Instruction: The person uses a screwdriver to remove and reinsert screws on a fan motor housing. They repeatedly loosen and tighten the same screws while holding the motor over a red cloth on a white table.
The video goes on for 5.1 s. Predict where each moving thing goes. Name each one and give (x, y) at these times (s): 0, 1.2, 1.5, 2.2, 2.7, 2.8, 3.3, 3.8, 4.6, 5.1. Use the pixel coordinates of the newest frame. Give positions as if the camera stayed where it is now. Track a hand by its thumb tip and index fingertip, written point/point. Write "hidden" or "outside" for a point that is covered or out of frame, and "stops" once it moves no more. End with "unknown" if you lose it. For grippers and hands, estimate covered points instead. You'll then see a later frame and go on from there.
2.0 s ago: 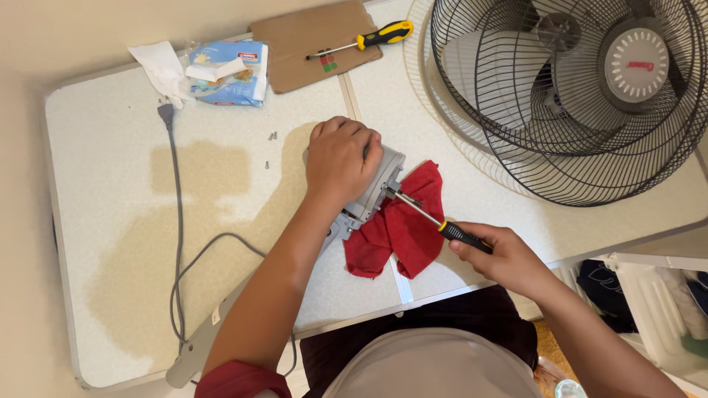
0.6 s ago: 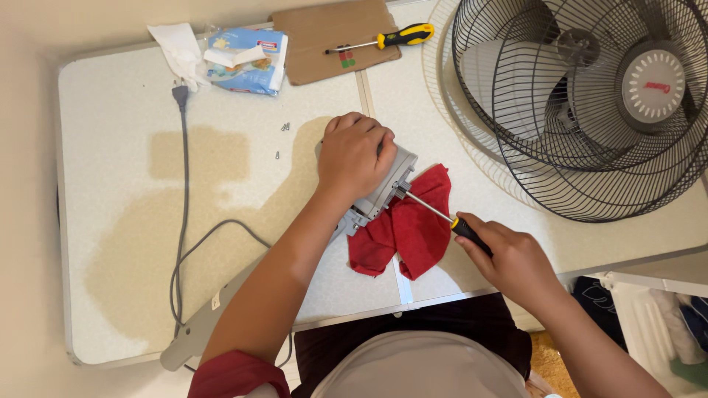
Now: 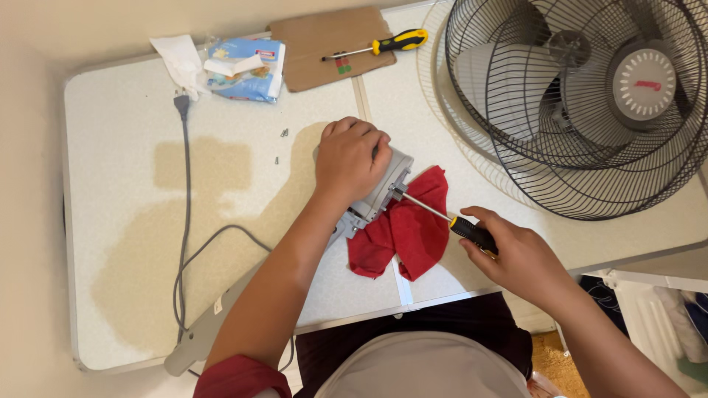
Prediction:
right hand: (460, 245)/(463, 210) (462, 240)/(459, 217) (466, 245)/(463, 213) (474, 245)/(475, 220) (470, 240)/(468, 219) (471, 238)/(469, 218) (471, 239)/(472, 220) stops

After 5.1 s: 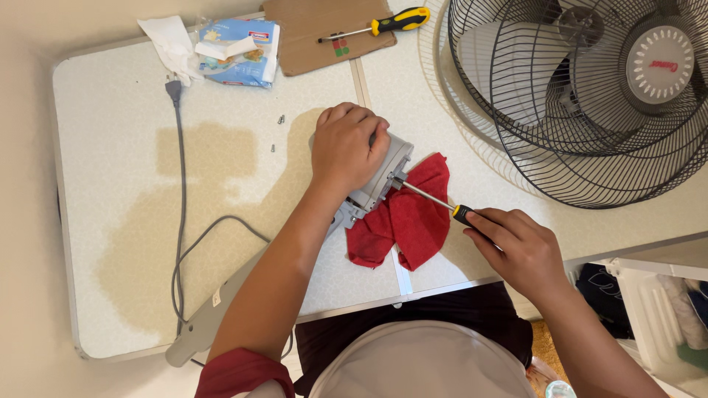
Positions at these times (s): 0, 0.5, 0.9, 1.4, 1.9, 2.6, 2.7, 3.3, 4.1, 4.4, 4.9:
black and yellow screwdriver: (460, 212) (459, 214) (460, 211) (457, 217) (455, 216) (454, 215) (454, 216) (451, 218) (476, 203) (464, 172) (455, 167)
left hand: (383, 128)/(381, 130) (381, 127)/(382, 129) (382, 126)/(381, 129) (381, 127)/(380, 129) (381, 127)/(380, 129) (380, 127)/(379, 128) (380, 127)/(379, 129) (380, 126)/(377, 129) (378, 127)/(381, 121) (370, 128)/(368, 123) (299, 133)/(293, 123)
right hand: (467, 234)/(472, 214) (464, 234)/(468, 214) (471, 227)/(469, 217) (465, 234)/(469, 210) (456, 231)/(457, 207) (456, 230)/(450, 205) (453, 233)/(451, 207) (452, 235)/(452, 210) (478, 221)/(475, 197) (459, 192)/(472, 160) (453, 188)/(462, 164)

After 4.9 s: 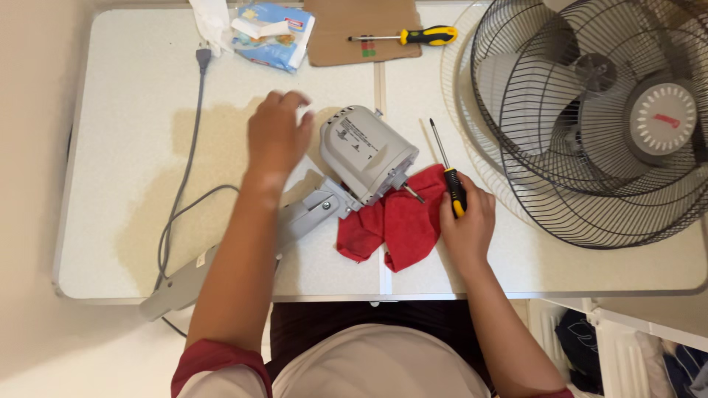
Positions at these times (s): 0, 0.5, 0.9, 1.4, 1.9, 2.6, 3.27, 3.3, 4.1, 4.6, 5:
grey fan motor housing with stand column: (366, 154) (366, 154) (366, 154) (366, 154) (366, 154) (358, 149) (357, 149) (356, 149) (354, 157) (345, 150) (344, 144)
small metal screw: hidden hidden hidden hidden (417, 217) (428, 203) hidden hidden hidden hidden hidden
left hand: (309, 115)/(305, 104) (287, 128)/(281, 126) (309, 125)/(303, 123) (397, 199)/(399, 189) (416, 223)/(410, 197) (343, 222)/(320, 179) (304, 200)/(309, 161) (304, 200)/(310, 161) (305, 201)/(306, 159) (324, 190)/(302, 144) (308, 170)/(317, 157)
right hand: (446, 195)/(458, 174) (446, 196)/(461, 173) (438, 194)/(460, 172) (445, 194)/(458, 177) (416, 223)/(422, 216) (429, 204)/(435, 199) (405, 202)/(409, 195) (403, 200)/(408, 193) (384, 176)/(389, 170) (355, 145)/(360, 137) (360, 145)/(365, 138)

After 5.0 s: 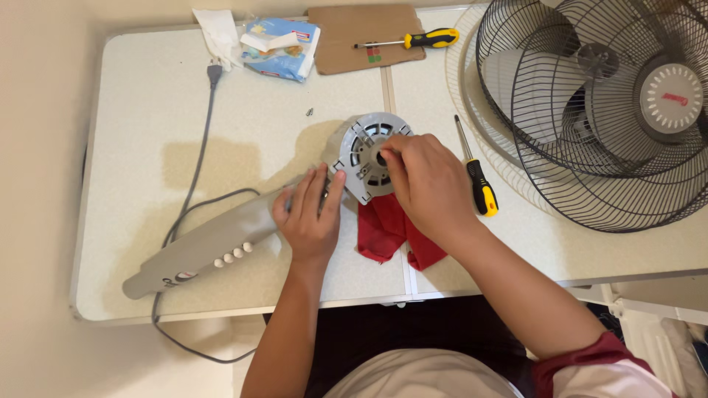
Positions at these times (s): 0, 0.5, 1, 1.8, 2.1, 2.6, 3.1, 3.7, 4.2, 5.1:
grey fan motor housing with stand column: (367, 157) (369, 161) (378, 170) (378, 173) stops
small metal screw: hidden (399, 169) (403, 166) (398, 156) (396, 155) (399, 155) (401, 160) stops
left hand: (331, 185)/(341, 172) (320, 187)/(334, 164) (330, 200)/(338, 158) (328, 201)/(337, 164) (328, 200)/(336, 161) (339, 209)/(339, 161) (358, 217)/(340, 164) (357, 218)/(337, 169) (356, 219)/(336, 166) (359, 214)/(336, 166)
right hand: (385, 157)/(390, 149) (410, 169)/(414, 161) (416, 168)/(412, 160) (408, 170)/(404, 156) (406, 168)/(403, 153) (409, 165)/(406, 152) (410, 173)/(410, 158) (409, 175)/(409, 159) (413, 175)/(419, 146) (410, 170)/(410, 159)

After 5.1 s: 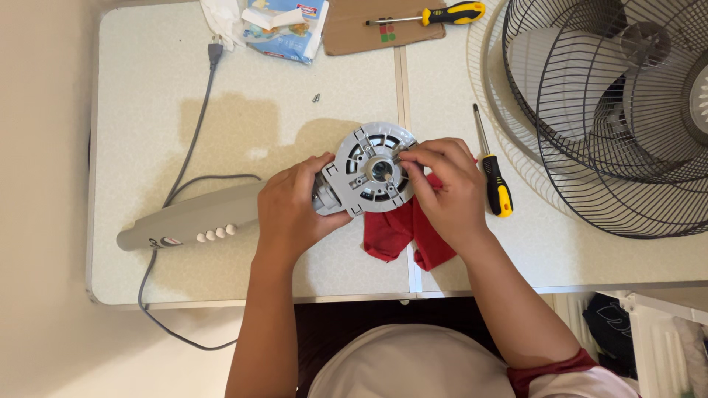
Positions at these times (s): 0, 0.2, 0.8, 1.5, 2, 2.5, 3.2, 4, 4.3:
small metal screw: (397, 156) (401, 156) (410, 164) (394, 158) stops
right hand: (405, 165)/(405, 154) (411, 163)/(412, 153) (418, 173)/(418, 160) (402, 171)/(400, 156) (403, 169)/(399, 152) (404, 171)/(411, 145) (403, 178)/(408, 156) (407, 185)/(404, 163) (407, 187)/(404, 159)

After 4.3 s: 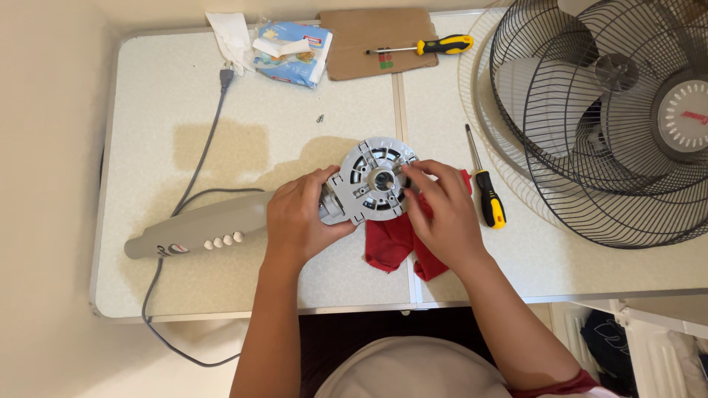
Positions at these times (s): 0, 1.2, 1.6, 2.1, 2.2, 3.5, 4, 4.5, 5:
black and yellow screwdriver: (482, 178) (485, 183) (513, 174) (526, 195) (513, 196) (478, 185) (457, 186) (441, 184) (434, 190)
right hand: (408, 196)/(405, 169) (483, 220)/(503, 192) (527, 204)/(566, 186) (576, 234)/(642, 191) (556, 229)/(617, 187) (497, 209)/(563, 152) (445, 200)/(492, 163) (435, 197)/(476, 149) (441, 194)/(471, 154)

